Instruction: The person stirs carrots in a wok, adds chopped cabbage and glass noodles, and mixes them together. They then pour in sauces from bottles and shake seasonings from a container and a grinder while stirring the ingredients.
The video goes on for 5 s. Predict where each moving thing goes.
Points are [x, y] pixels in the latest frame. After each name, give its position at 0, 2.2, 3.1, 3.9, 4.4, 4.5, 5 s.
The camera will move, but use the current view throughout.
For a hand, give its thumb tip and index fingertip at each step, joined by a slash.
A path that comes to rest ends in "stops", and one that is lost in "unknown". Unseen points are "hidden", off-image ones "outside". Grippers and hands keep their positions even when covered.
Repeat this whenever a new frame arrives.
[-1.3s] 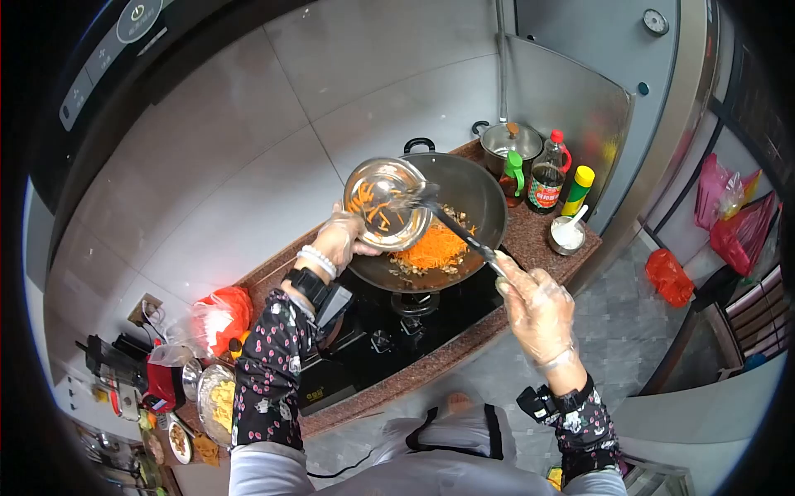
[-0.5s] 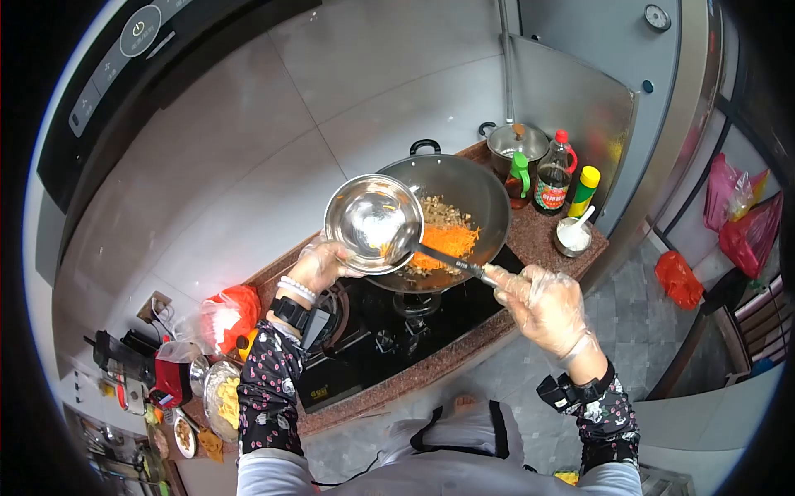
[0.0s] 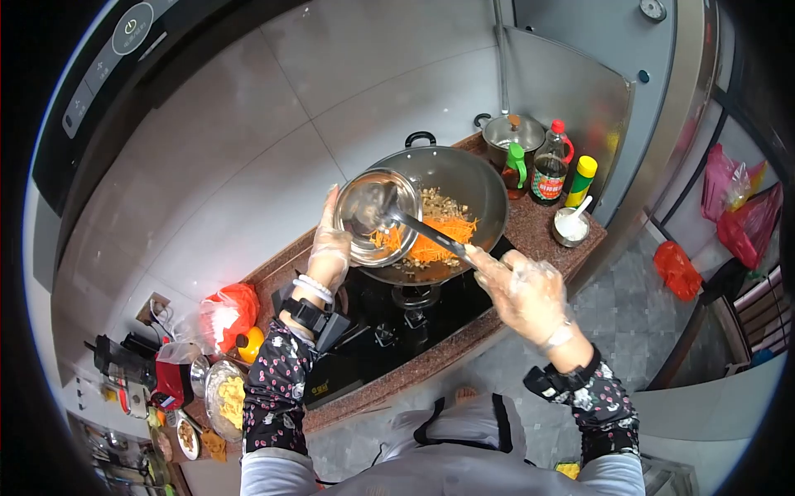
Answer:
small steel bowl: [376, 217] [215, 326] [210, 397] stops
long metal ladle: [426, 231] hidden [419, 222] [475, 190] [475, 188] [472, 189] [477, 203]
shredded carrots: [437, 239] [423, 204] [405, 208] [425, 191] [430, 187] [433, 188] [419, 201]
left hand: [348, 237]/[337, 191] [240, 348]/[237, 350] [212, 426]/[218, 423] [265, 351]/[262, 350] [278, 367]/[273, 364] [283, 365]/[279, 362] [294, 329]/[292, 325]
right hand: [491, 278]/[476, 253] [479, 184]/[486, 187] [439, 204]/[442, 203] [499, 166]/[496, 170] [500, 166]/[496, 170] [499, 172]/[499, 175] [504, 183]/[495, 187]

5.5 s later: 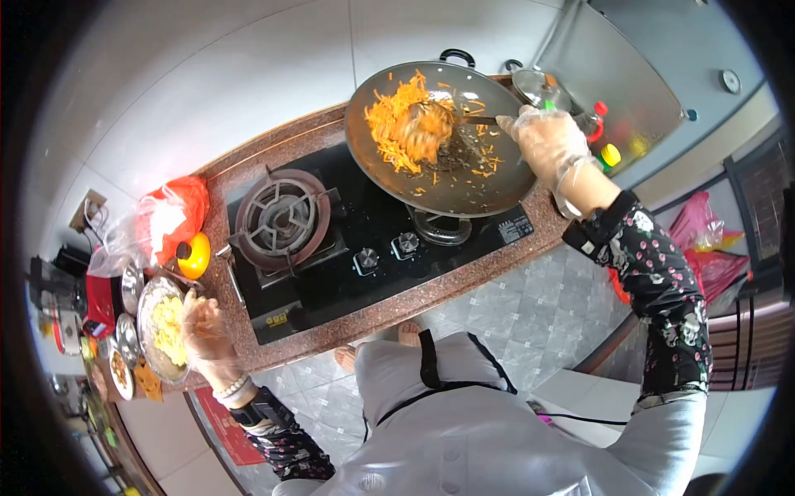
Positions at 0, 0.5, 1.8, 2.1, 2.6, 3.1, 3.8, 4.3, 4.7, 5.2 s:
long metal ladle: [467, 120] [410, 125] [495, 130] [480, 92] [485, 142] [482, 108] [472, 80] [475, 136] [501, 140] [484, 161]
shredded carrots: [409, 124] [409, 119] [425, 123] [425, 127] [431, 153] [429, 152] [432, 161] [439, 162] [422, 157] [426, 152]
left hand: [193, 307]/[191, 292] [217, 305]/[214, 293] [213, 324]/[209, 313] [222, 324]/[220, 314] [232, 300]/[231, 288] [221, 335]/[216, 325] [223, 341]/[221, 332] [467, 262]/[478, 247] [455, 224]/[461, 234] [430, 228]/[425, 232]
right hand: [529, 137]/[523, 130] [461, 171]/[463, 167] [550, 128]/[547, 127] [528, 98]/[524, 94] [545, 128]/[531, 119] [529, 118]/[529, 115] [521, 82]/[518, 78] [542, 130]/[523, 122] [563, 145]/[562, 144] [536, 156]/[527, 158]

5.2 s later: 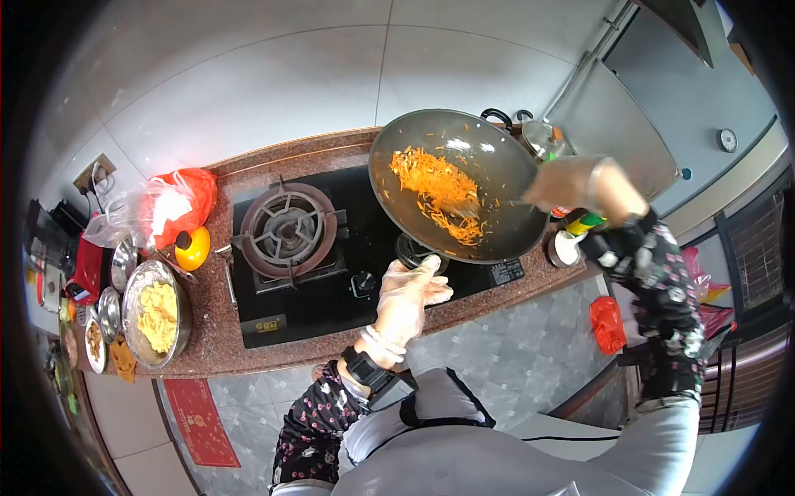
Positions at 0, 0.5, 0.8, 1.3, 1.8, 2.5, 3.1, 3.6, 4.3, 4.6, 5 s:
long metal ladle: [491, 205] [491, 168] [450, 205] [497, 147] [466, 241] hidden hidden hidden hidden hidden [445, 392]
steel colander bowl: hidden hidden hidden hidden hidden [63, 377] [63, 377] hidden [67, 371] [87, 354] [198, 237]
shredded carrots: [437, 190] [430, 163] [431, 169] [462, 171] [452, 188] hidden hidden hidden [468, 184] stops
chopped green cabbage: hidden hidden hidden hidden hidden hidden hidden hidden [67, 372] [86, 352] [205, 230]
left hand: [436, 259]/[430, 263] [440, 249]/[435, 251] [438, 249]/[430, 255] [437, 246]/[427, 256] [360, 312]/[359, 318] [118, 455]/[121, 452] unknown
right hand: [538, 206]/[529, 207] [539, 187]/[530, 181] [512, 222]/[510, 219] [525, 170]/[522, 166] [524, 250]/[523, 234] [190, 336]/[200, 312] unknown

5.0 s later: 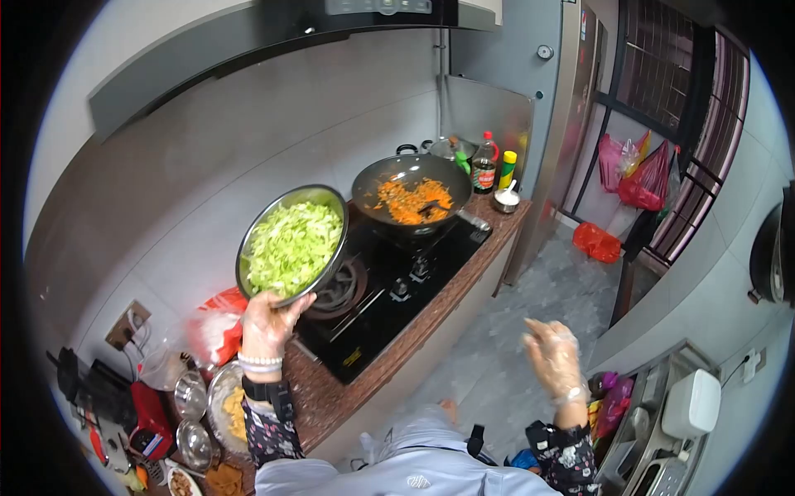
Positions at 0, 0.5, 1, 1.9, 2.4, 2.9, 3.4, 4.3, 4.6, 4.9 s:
long metal ladle: [437, 206] [455, 188] [470, 158] [491, 134] [456, 162] hidden hidden hidden hidden hidden
steel colander bowl: [293, 246] [382, 171] [383, 171] [383, 161] [386, 156] [409, 134] [371, 133] hidden hidden hidden
chopped green cabbage: [293, 248] [373, 180] [374, 181] [436, 177] [416, 201] [409, 204] stops
left hand: [277, 296]/[294, 284] [371, 199]/[374, 192] [380, 188]/[354, 175] [378, 181]/[360, 150] [381, 179]/[358, 160] [386, 175]/[373, 136] [369, 182]/[341, 155] unknown
right hand: [529, 343]/[533, 327] [471, 201]/[468, 197] [485, 165]/[478, 167] [506, 159]/[498, 154] [474, 184]/[464, 180] [409, 182]/[392, 176] [423, 193]/[418, 185] [180, 411]/[181, 402] [138, 441]/[139, 438] unknown

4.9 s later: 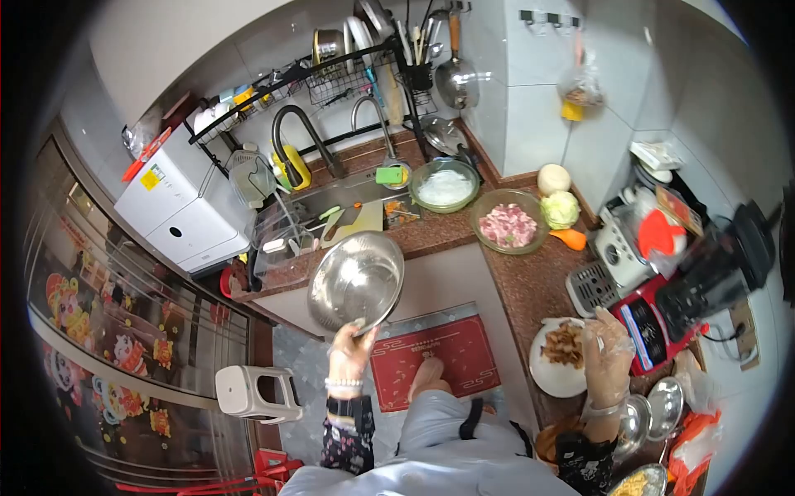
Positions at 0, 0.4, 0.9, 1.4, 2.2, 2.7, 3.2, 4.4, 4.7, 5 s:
steel colander bowl: [356, 283] [343, 242] [343, 237] hidden hidden hidden hidden hidden hidden hidden
green bowl of glass noodles: [445, 185] [445, 185] [445, 185] [465, 210] outside outside stops
left hand: [361, 325]/[362, 323] [373, 265]/[366, 271] [444, 210]/[434, 205] [457, 254]/[460, 246] outside outside unknown
right hand: [593, 337]/[592, 327] [557, 292]/[562, 291] [541, 332]/[553, 335] outside unknown

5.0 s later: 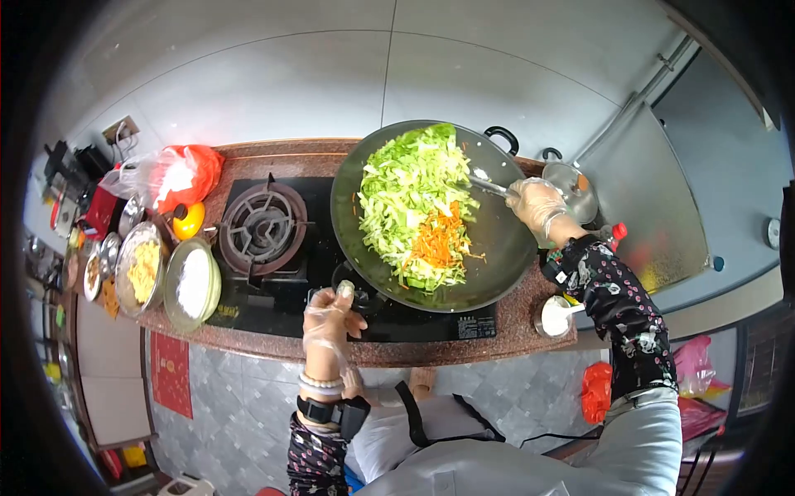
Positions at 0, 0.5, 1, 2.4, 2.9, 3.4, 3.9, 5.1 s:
long metal ladle: [492, 187] [534, 233] [475, 227] [496, 190] [444, 237] [491, 193] [471, 227] [499, 190]
shredded carrots: [439, 238] [441, 228] [433, 213] [428, 201] [408, 181] [430, 212] [441, 191] [421, 232]
chopped green cabbage: [414, 201] [406, 220] [404, 204] [407, 211] [409, 199] [418, 204] [416, 202] [409, 210]
left hand: [346, 285]/[344, 295] [347, 283]/[345, 296] [350, 289]/[347, 298] [349, 291]/[346, 301] [350, 293]/[342, 299] [349, 292]/[343, 298] [348, 292]/[343, 297] [355, 300]/[350, 306]
right hand: [512, 199]/[514, 192] [584, 225]/[598, 222] [486, 242]/[501, 248] [557, 219]/[562, 214] [457, 250]/[468, 265] [535, 225]/[542, 223] [501, 247]/[514, 251] [534, 208]/[544, 207]

